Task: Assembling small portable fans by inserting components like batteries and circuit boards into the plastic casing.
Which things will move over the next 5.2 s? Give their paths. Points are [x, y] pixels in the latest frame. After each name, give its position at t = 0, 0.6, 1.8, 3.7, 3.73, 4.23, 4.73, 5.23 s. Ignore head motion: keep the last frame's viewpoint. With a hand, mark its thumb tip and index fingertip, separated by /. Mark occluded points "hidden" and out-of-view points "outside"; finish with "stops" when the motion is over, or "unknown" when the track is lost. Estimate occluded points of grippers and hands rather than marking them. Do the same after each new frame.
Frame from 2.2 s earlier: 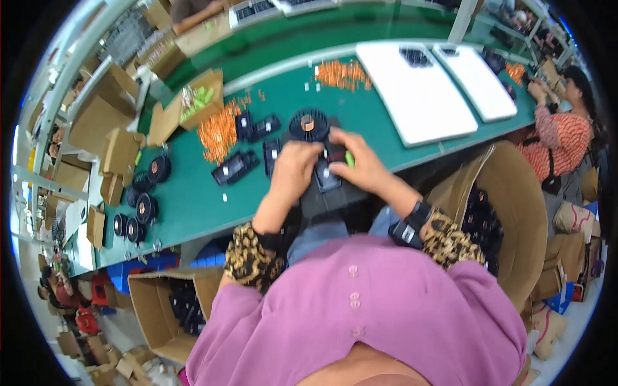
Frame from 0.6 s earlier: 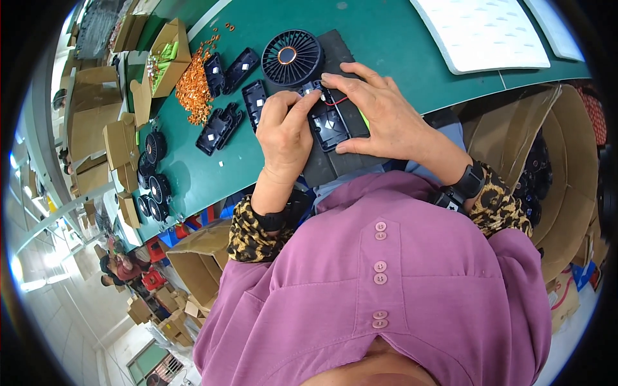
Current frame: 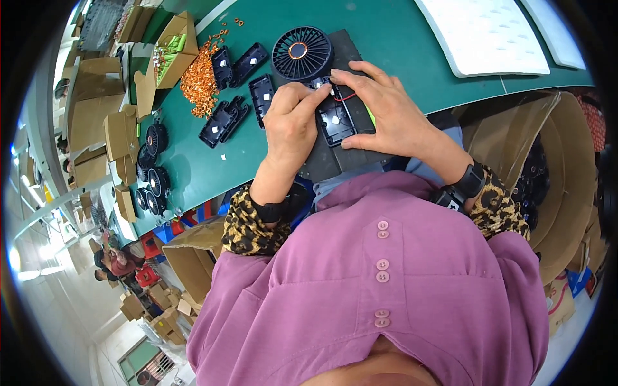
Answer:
left hand: [313, 102]/[326, 87] [313, 93]/[314, 79] [312, 95]/[309, 92] [313, 93]/[314, 87] [312, 93]/[313, 86] [306, 95]/[306, 89] stops
right hand: [350, 143]/[336, 74] [351, 94]/[344, 69] [348, 130]/[329, 59] [336, 85]/[338, 77] [336, 84]/[337, 77] [338, 84]/[337, 76] [337, 84]/[336, 81] [341, 104]/[330, 64]

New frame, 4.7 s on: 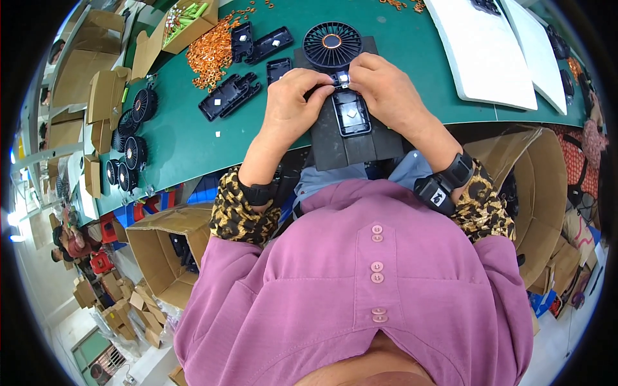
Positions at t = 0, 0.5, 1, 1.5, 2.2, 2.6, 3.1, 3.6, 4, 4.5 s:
green cylindrical battery: [389, 114] [389, 114] [389, 114] [389, 114] [389, 114] [389, 114] [389, 114] [384, 113] [383, 104] [371, 118]
left hand: [328, 87]/[328, 80] [330, 88]/[328, 83] [323, 90]/[324, 86] [319, 89]/[319, 83] [323, 88]/[324, 82] [326, 86]/[327, 82] [327, 88]/[329, 84] [321, 100]/[337, 79] [332, 100]/[355, 78] [338, 96]/[368, 87]
right hand: [355, 83]/[354, 80] [354, 101]/[354, 62] [351, 137]/[353, 67] [350, 134]/[351, 69] [349, 134]/[348, 70] [357, 118]/[355, 74] [345, 82]/[349, 80] [378, 96]/[387, 82] [383, 107]/[396, 103] [394, 128]/[388, 118]

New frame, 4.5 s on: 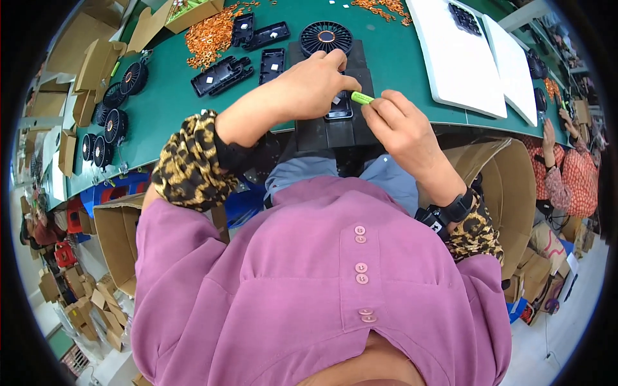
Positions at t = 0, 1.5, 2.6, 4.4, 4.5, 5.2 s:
green cylindrical battery: [363, 98] [343, 91] [342, 93] [341, 100] stops
small copper-colored piece: hidden hidden hidden [304, 47] [304, 57] [318, 80]
left hand: [328, 88]/[356, 84] [319, 99]/[337, 84] [317, 101]/[328, 91] [304, 41]/[301, 39] [301, 55]/[299, 52] [316, 79]/[312, 77]
right hand: [378, 119]/[374, 108] [345, 116]/[344, 100] [336, 116]/[340, 100] [389, 22]/[392, 22] [388, 22]/[392, 22] [386, 21]/[382, 16]

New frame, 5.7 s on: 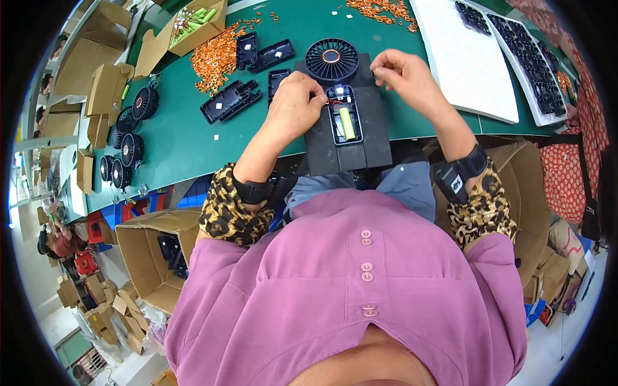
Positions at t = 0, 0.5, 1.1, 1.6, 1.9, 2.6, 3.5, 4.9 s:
small copper-colored ring: [373, 70] [353, 90] [356, 94] [355, 97] [355, 97] [355, 97] [355, 97] hidden
black handle cover: hidden hidden hidden hidden hidden hidden [354, 143] [343, 111]
left hand: [321, 97]/[317, 95] [322, 102]/[322, 93] [326, 104]/[322, 99] [323, 103]/[321, 97] [322, 111]/[325, 103] [303, 122]/[305, 111] [329, 117]/[329, 113] [300, 113]/[302, 106]
right hand: [375, 72]/[374, 71] [358, 94]/[360, 90] [361, 95]/[366, 93] [365, 96]/[366, 89] [368, 102]/[369, 92] [455, 21]/[463, 21] [390, 139]/[389, 131] [350, 123]/[351, 101]

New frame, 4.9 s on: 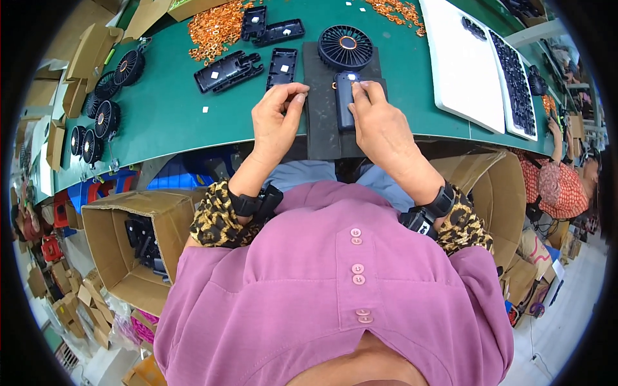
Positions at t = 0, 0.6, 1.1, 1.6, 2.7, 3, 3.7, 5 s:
black fan with handle shell: [346, 54] [346, 54] [350, 54] outside outside stops
black handle cover: [347, 99] [355, 99] [360, 98] outside hidden hidden hidden outside
black handle shell with white sticker: [282, 69] [282, 69] [282, 69] [283, 74] [293, 75] [298, 90] [305, 96] [354, 134]
left hand: [301, 95]/[304, 88] [386, 109]/[390, 64] [354, 139]/[366, 97] [289, 108]/[281, 90] [280, 73]/[257, 31] [285, 86]/[284, 42] [299, 96]/[292, 48] [146, 58]/[119, 65]
right hand: [352, 111]/[355, 91] [325, 70]/[328, 38] [342, 31]/[354, 33] outside [339, 79]/[341, 62] [315, 105]/[313, 89] [318, 105]/[322, 95] [342, 147]/[338, 133]

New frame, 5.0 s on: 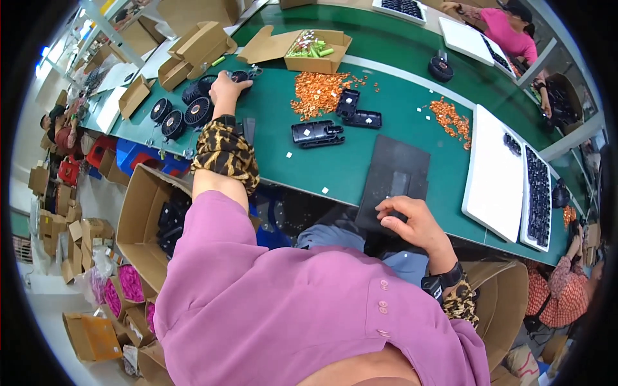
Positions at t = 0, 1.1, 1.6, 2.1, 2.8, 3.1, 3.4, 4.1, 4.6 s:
black handle shell with white sticker: [394, 214] [395, 105] [416, 191] [419, 205] [404, 206] [395, 200] [393, 197] stops
round black fan head: [238, 80] [470, 156] [473, 168] [464, 177] [426, 161] [405, 153] stops
green cylindrical battery: hidden [410, 190] [395, 220] [388, 233] [383, 237] [382, 241] [382, 241] [430, 215] hidden
small wired circuit board: hidden hidden [408, 208] [408, 221] [397, 221] [394, 207] [394, 207] [401, 197] [400, 187]
left hand: [249, 83]/[224, 73] [407, 114]/[404, 93] [420, 136]/[439, 165] [433, 194]/[435, 186] [412, 199]/[404, 187] [388, 200]/[394, 174] [385, 202]/[398, 175] [385, 200]/[402, 179] [389, 193]/[393, 184]
right hand: [382, 222]/[382, 211] [470, 155]/[466, 127] [475, 176]/[476, 144] [463, 183]/[466, 158] [426, 140]/[422, 134] [404, 131]/[405, 122] [415, 145]/[422, 135] [426, 222]/[425, 194] [405, 197]/[413, 187]

